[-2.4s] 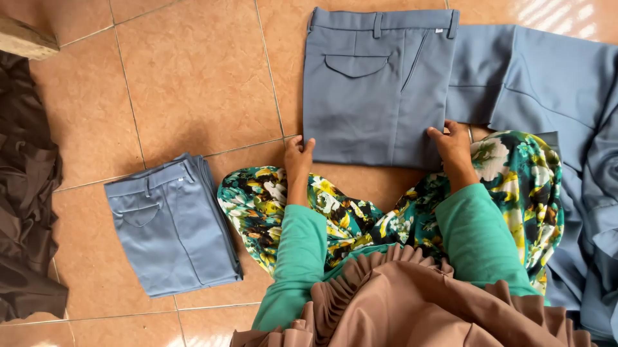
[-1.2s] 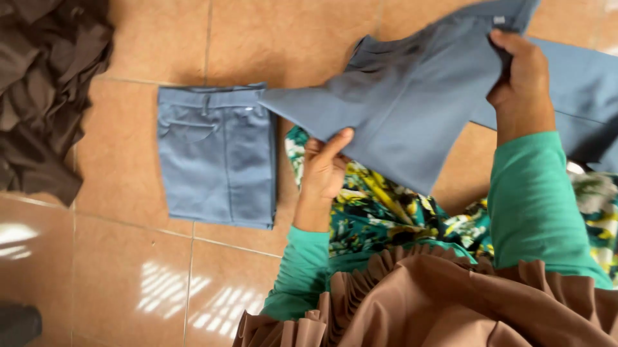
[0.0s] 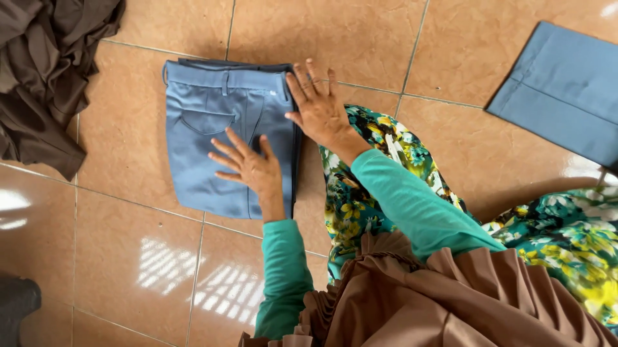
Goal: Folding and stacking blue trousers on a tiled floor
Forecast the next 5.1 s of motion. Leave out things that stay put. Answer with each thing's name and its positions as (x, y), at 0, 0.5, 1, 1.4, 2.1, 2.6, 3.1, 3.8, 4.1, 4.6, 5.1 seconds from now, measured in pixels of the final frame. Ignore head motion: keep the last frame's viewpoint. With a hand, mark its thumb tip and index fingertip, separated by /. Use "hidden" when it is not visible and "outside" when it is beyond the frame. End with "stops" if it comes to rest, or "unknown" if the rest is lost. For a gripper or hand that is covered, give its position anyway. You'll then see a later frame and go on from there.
left hand: (262, 139)/(226, 130) (312, 108)/(278, 94) (441, 87)/(416, 56) outside outside (555, 113)/(581, 82) (597, 138)/(595, 133) (511, 94)/(506, 101) (508, 100)/(503, 107) (484, 87)/(461, 93) (379, 62)/(365, 78)
right hand: (285, 110)/(286, 72) (324, 102)/(330, 62) (444, 95)/(478, 59) outside outside outside outside outside (558, 140)/(592, 97) (516, 133)/(515, 116) (517, 144)/(513, 122)

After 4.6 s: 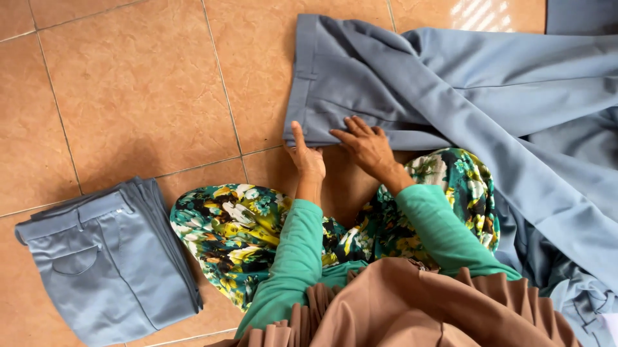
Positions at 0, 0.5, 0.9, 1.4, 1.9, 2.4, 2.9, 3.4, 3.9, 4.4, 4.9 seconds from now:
blue trousers: (459, 106) (395, 102) (351, 104) (310, 106) (308, 103) (335, 89) (342, 80) (347, 81) (344, 77) (355, 76) (372, 83)
left hand: (295, 121)/(293, 128) (210, 135)/(218, 147) (222, 144)/(233, 159) (202, 159)/(180, 157) (261, 113)/(249, 79) (275, 70)/(274, 65) (285, 62)/(287, 37) (341, 53)/(337, 47) (335, 34)/(334, 30) (360, 51)/(355, 35) (416, 116)/(419, 97)
right hand: (340, 144)/(333, 131) (352, 148)/(339, 134) (339, 142)/(328, 133) (333, 147)/(335, 139) (423, 114)/(448, 68) (484, 53)/(492, 53) (486, 51)/(512, 44) (514, 56)/(529, 47) (484, 79)/(507, 76) (526, 51)/(533, 45) (526, 10)/outside

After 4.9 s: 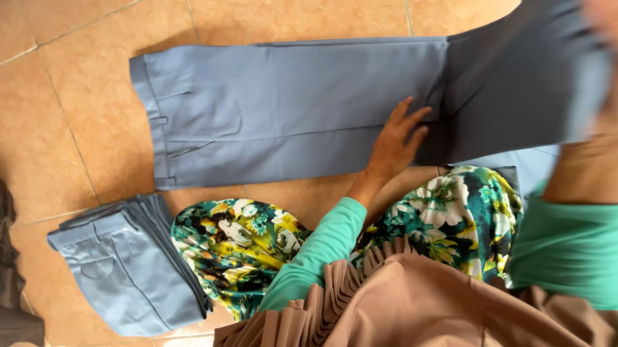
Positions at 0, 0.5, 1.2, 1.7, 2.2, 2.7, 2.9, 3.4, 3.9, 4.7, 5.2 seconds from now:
blue trousers: (357, 111) (296, 117) (286, 123) (323, 137) (291, 128) (283, 135) (288, 138) (224, 181) (280, 138) (267, 180) (51, 292)
left hand: (425, 130)/(428, 108) (306, 136)/(294, 128) (289, 151)/(272, 128) (351, 179)/(349, 151) (241, 160)/(240, 159) (259, 167)/(225, 165) (264, 183)/(244, 177) (184, 201)/(176, 178) (298, 167)/(306, 170) (254, 220)/(250, 203) outside/(59, 346)
right hand: (564, 20)/outside (380, 114)/(387, 93) (420, 135)/(442, 115) (424, 158)/(433, 119) (285, 175)/(287, 148) (321, 204)/(325, 162) (335, 200)/(340, 154) (309, 209)/(298, 197) (325, 183)/(349, 149) (336, 129)/(335, 124) (56, 208)/(56, 185)

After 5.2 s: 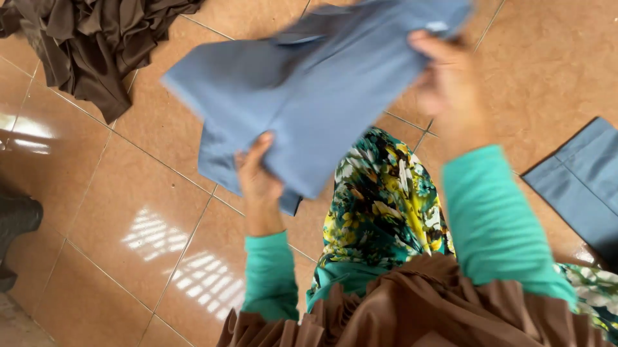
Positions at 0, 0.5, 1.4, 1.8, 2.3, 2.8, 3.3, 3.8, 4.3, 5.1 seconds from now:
blue trousers: (314, 92) (267, 129) (294, 131) stops
left hand: (270, 139)/(263, 136) (258, 188)/(236, 191) (304, 124)/(284, 107) (353, 107)/(337, 83) (441, 120)/(432, 97) (603, 219)/(609, 192) outside outside outside outside
right hand: (408, 36)/(420, 20) (319, 113)/(330, 92) (313, 121)/(308, 89) (369, 111)/(377, 80) (459, 136)/(485, 108) (609, 224)/outside outside outside outside outside

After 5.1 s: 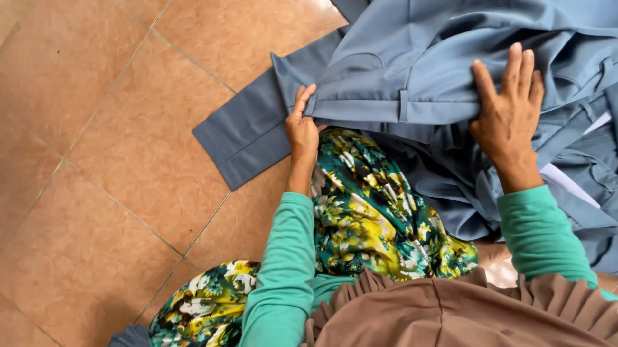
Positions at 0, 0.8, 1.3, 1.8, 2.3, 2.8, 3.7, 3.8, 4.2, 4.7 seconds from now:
blue trousers: (464, 63) (325, 102) (324, 96) (240, 140) (231, 159) (232, 151) (210, 159) (203, 160) (225, 149) (199, 184)
left hand: (308, 124)/(315, 86) (215, 210)/(202, 207) (281, 196)/(280, 189) (179, 248)/(191, 243) (198, 251)/(204, 246) (191, 252)/(180, 252) (190, 233)/(231, 222) (184, 226)/(227, 214) (206, 207)/(220, 206) (165, 266)/(178, 259)
right hand: (487, 120)/(477, 62) (314, 116)/(295, 132) (328, 113)/(315, 111) unknown

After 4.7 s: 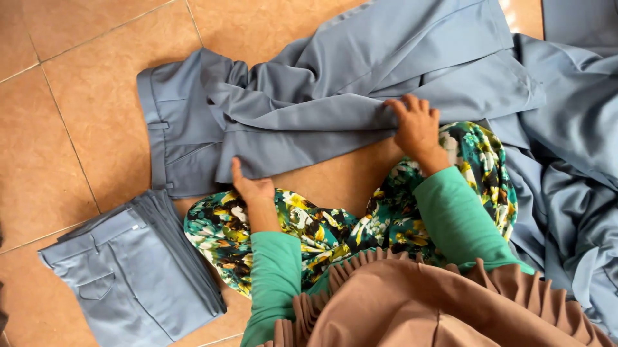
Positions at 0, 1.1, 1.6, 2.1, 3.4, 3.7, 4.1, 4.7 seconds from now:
blue trousers: (338, 101) (373, 69) (328, 77) (318, 87) (296, 93) (294, 91) (289, 89) (302, 63)
left hand: (235, 159)/(244, 160) (200, 142)/(196, 146) (208, 144)/(210, 144) (213, 141)/(214, 139) (151, 104)/(143, 121) (173, 114)/(164, 135) (257, 132)/(255, 138) (204, 94)/(206, 103)
right hand: (405, 128)/(390, 105) outside (473, 41)/(484, 33) (452, 47)/(468, 37) (445, 102)/(458, 88) (449, 102)/(463, 82) (462, 74)/(469, 71) (487, 4)/outside

